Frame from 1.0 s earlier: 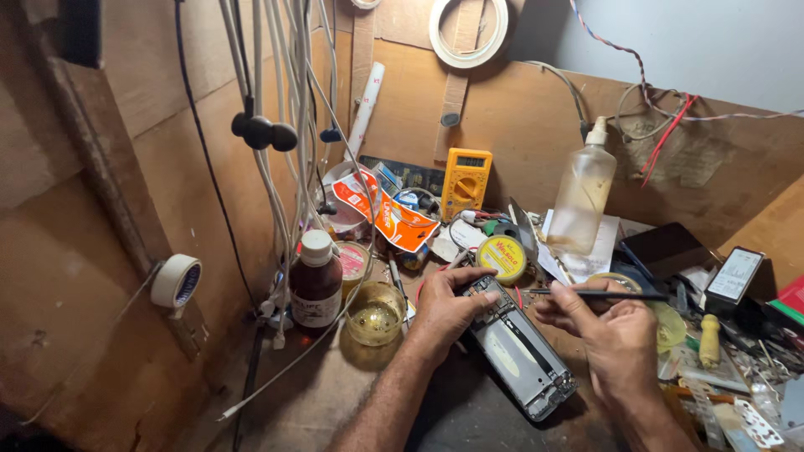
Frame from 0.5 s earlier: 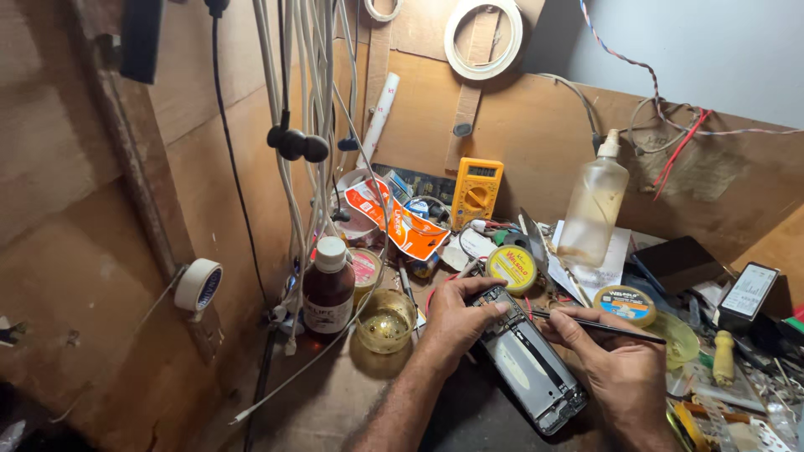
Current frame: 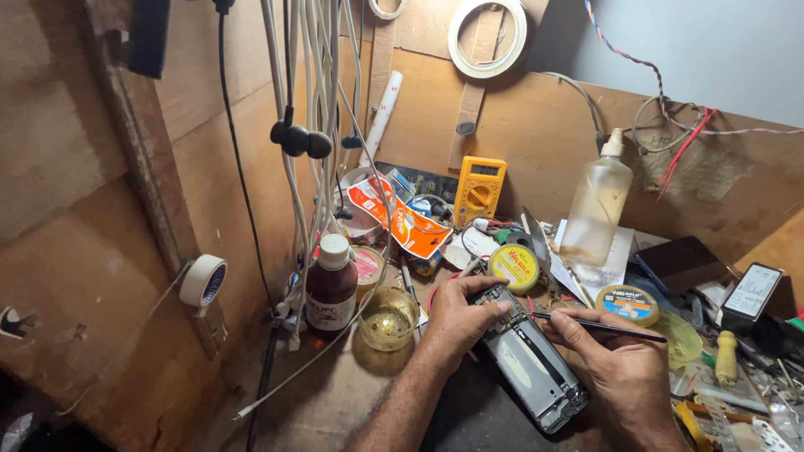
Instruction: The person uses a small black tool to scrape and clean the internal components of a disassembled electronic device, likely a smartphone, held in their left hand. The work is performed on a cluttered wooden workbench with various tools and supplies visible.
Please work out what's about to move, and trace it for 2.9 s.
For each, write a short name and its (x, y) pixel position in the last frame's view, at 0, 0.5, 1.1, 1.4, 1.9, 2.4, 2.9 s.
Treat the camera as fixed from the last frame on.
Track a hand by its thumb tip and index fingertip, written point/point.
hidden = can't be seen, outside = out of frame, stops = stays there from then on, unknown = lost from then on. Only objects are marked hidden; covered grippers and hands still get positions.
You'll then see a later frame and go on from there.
thin black scraping tool: (601, 326) (599, 328) (597, 330) (602, 324) (626, 308) (556, 285) (552, 287)
right hand: (562, 322)/(554, 315) (554, 327)/(550, 317) (557, 326)/(552, 318) (570, 320)/(561, 315) (626, 293)/(596, 297) (539, 312)/(534, 317) (531, 314)/(526, 315)

